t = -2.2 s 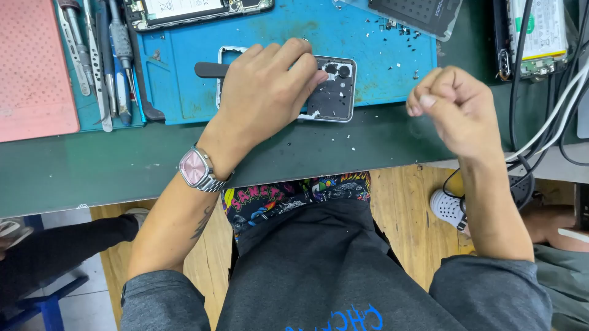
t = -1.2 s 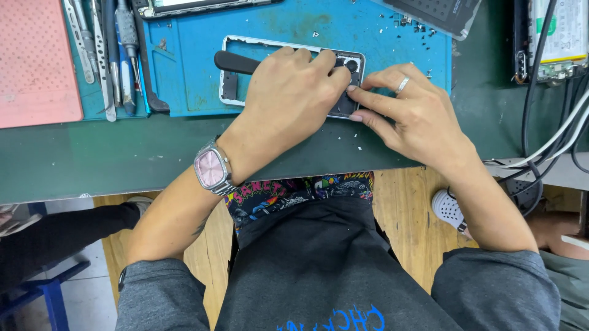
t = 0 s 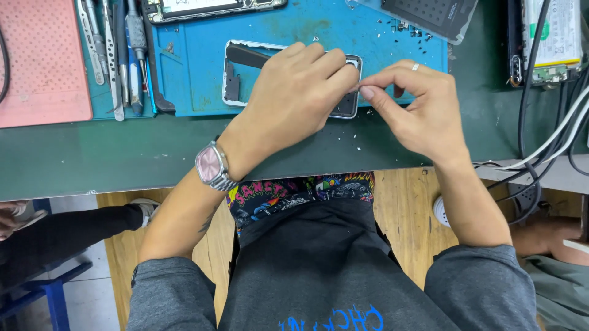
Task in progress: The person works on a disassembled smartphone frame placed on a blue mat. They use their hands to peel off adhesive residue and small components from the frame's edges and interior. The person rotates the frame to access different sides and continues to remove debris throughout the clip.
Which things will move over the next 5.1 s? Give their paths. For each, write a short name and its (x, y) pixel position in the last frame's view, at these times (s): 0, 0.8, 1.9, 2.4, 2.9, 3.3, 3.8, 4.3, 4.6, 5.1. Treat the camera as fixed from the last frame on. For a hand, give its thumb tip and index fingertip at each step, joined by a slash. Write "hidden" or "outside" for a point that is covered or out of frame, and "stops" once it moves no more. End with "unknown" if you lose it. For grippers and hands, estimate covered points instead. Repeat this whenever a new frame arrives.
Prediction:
black-handled metal pry tool: (278, 63) (253, 87) (250, 87) (259, 94) (268, 101) (268, 97) (268, 100) (269, 102) (265, 106) (264, 109)
left hand: (346, 74)/(336, 85) (309, 87)/(291, 94) (303, 82)/(286, 91) (287, 85)/(316, 77) (311, 96)/(325, 74) (313, 82)/(325, 64) (313, 102)/(322, 86) (313, 109)/(325, 89) stops
right hand: (363, 87)/(363, 89) (351, 88)/(349, 87) (432, 137)/(464, 150) (389, 88)/(416, 107) (347, 108)/(344, 81) (348, 106)/(345, 79) (337, 66)/(340, 74) (341, 74)/(344, 73) (360, 24)/(361, 27) (338, 73)/(340, 74)

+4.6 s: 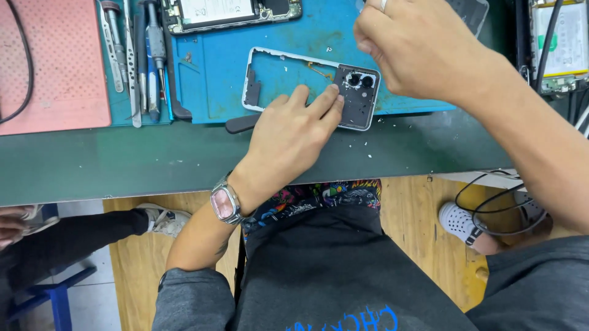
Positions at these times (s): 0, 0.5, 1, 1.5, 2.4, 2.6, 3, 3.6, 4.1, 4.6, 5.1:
smartphone frame with white edges: (311, 88) (309, 90) (309, 89) (311, 92) (310, 92) (305, 91) (310, 86) (310, 116) (314, 126) stops
black-handled metal pry tool: (278, 114) (277, 117) (278, 119) (281, 119) (285, 116) (276, 122) (216, 125) (225, 113) (234, 111) (234, 112) (244, 102)
left hand: (320, 114)/(337, 97) (324, 116)/(336, 100) (325, 117)/(337, 98) (323, 119)/(339, 101) (327, 116)/(340, 100) (317, 118)/(329, 103) (250, 108)/(265, 92) (250, 93)/(258, 75) (268, 88)/(269, 75) (268, 90)/(271, 76) (276, 80)/(282, 64)
right hand: (372, 35)/(373, 38) (349, 82)/(351, 83) (348, 73)/(369, 90) (356, 78)/(373, 80) (356, 61)/(368, 60) (266, 58)/(264, 31) (260, 41)/(269, 44) (305, 73)/(289, 57) (320, 78)/(296, 60) stops

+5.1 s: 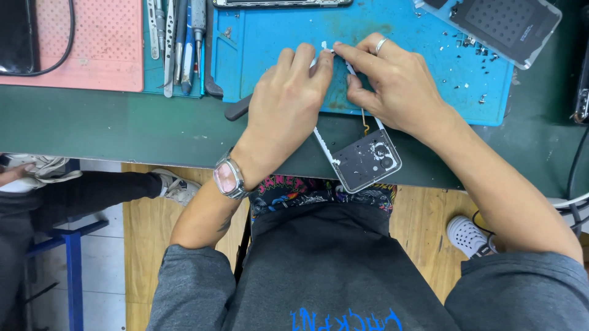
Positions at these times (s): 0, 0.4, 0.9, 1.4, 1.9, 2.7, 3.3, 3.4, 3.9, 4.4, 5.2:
smartphone frame with white edges: (344, 120) (345, 119) (344, 119) (344, 120) (376, 109) (437, 75) (541, 83) (539, 82) (538, 87) (526, 128) (478, 152)
black-handled metal pry tool: (276, 85) (275, 85) (265, 88) (265, 90) (252, 112) (262, 85) (300, 66) (302, 66) (353, 84) (377, 98) (384, 133)
left hand: (313, 67)/(322, 52) (312, 68)/(319, 59) (306, 82)/(321, 67) (314, 77)/(320, 67) (290, 90)/(297, 78) (308, 83)/(306, 69) (347, 76)/(339, 80) (347, 74)/(333, 77) (386, 81)/(395, 80) (401, 85)/(425, 81) (449, 149)/(458, 126)
right hand: (354, 74)/(338, 48) (355, 75)/(339, 49) (337, 42)/(339, 47) (344, 97)/(367, 66) (338, 77)/(334, 61) (442, 40)/(441, 35) (502, 40)/(492, 41) (502, 37)/(492, 39) (494, 64)/(497, 46) (515, 107)/(534, 91) (479, 128)/(505, 123)

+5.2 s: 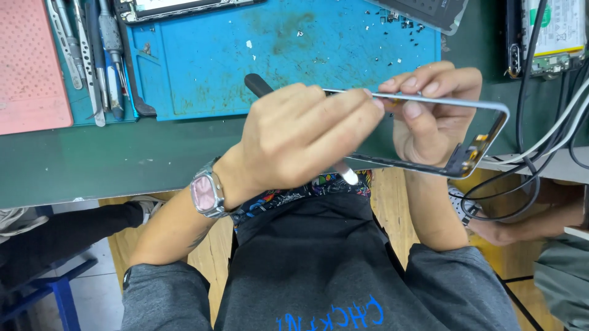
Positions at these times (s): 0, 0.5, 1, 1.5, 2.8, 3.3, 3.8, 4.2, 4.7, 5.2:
smartphone frame with white edges: (405, 129) (388, 148) (368, 115) (362, 115) (432, 149) (433, 152) (413, 141) (265, 109) (270, 111) (263, 112)
black-handled metal pry tool: (300, 129) (291, 147) (297, 113) (303, 107) hidden hidden (278, 38) (166, 78) (185, 81) (158, 80)
left hand: (362, 134)/(373, 108) (363, 162)/(366, 153) (321, 88)/(346, 97) (349, 78)/(349, 88) unknown
right hand: (409, 103)/(432, 93) (401, 131)/(428, 127) (380, 84)/(395, 76) (373, 83)/(387, 76) (448, 122)/(460, 116) (450, 125)/(462, 120) (425, 111)/(439, 103) (417, 61)/(423, 54) (328, 60)/(338, 70) (295, 71)/(281, 71)

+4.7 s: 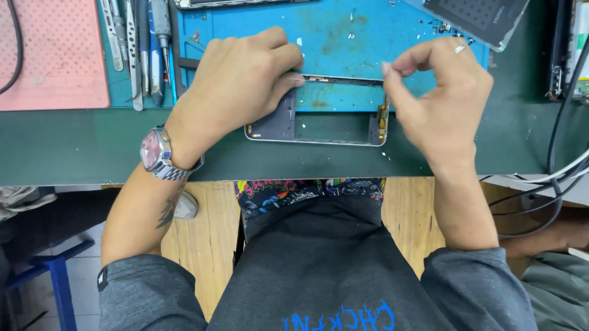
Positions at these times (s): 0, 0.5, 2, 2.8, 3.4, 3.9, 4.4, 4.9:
smartphone frame with white edges: (318, 109) (317, 110) (315, 72) (304, 66) stops
black-handled metal pry tool: (237, 71) (224, 69) (224, 97) (189, 93) (202, 94) (202, 91) (202, 97) (204, 97)
left hand: (301, 73)/(285, 71) (269, 69)/(273, 59) (293, 113)/(282, 98) (245, 86)/(245, 103) (264, 93)/(263, 113) (270, 83)/(256, 91) (261, 92)/(253, 103) (271, 91)/(255, 102)
right hand: (388, 64)/(400, 75) (350, 71)/(336, 70) (369, 108)/(366, 108) (300, 99)/(299, 92) (297, 101)/(301, 97) (297, 99)/(299, 95) (296, 101)/(293, 97) (295, 100)/(292, 97)

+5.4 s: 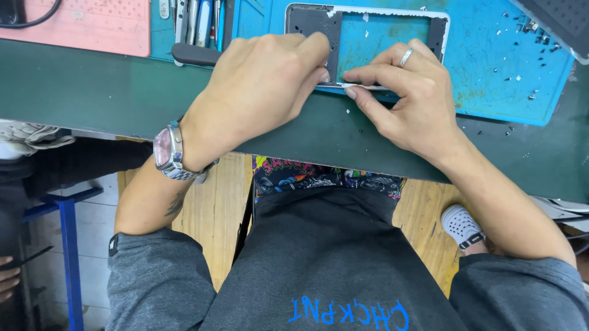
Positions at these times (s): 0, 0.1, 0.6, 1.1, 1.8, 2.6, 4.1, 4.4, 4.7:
black-handled metal pry tool: (248, 64) (249, 66) (258, 66) (274, 72) (266, 72) (270, 52) (268, 48) (264, 47) (276, 55)
left hand: (323, 70)/(308, 67) (323, 71)/(309, 68) (331, 71)/(315, 71) (343, 74)/(329, 80) (321, 72)/(321, 85) (333, 44)/(326, 62) (322, 39)/(329, 59) (349, 45)/(330, 55) (363, 57)/(337, 67)
right hand: (348, 83)/(347, 75) (347, 84)/(348, 74) (348, 84)/(347, 76) (348, 86)/(352, 80) (347, 86)/(348, 77) (346, 82)/(348, 87) unknown

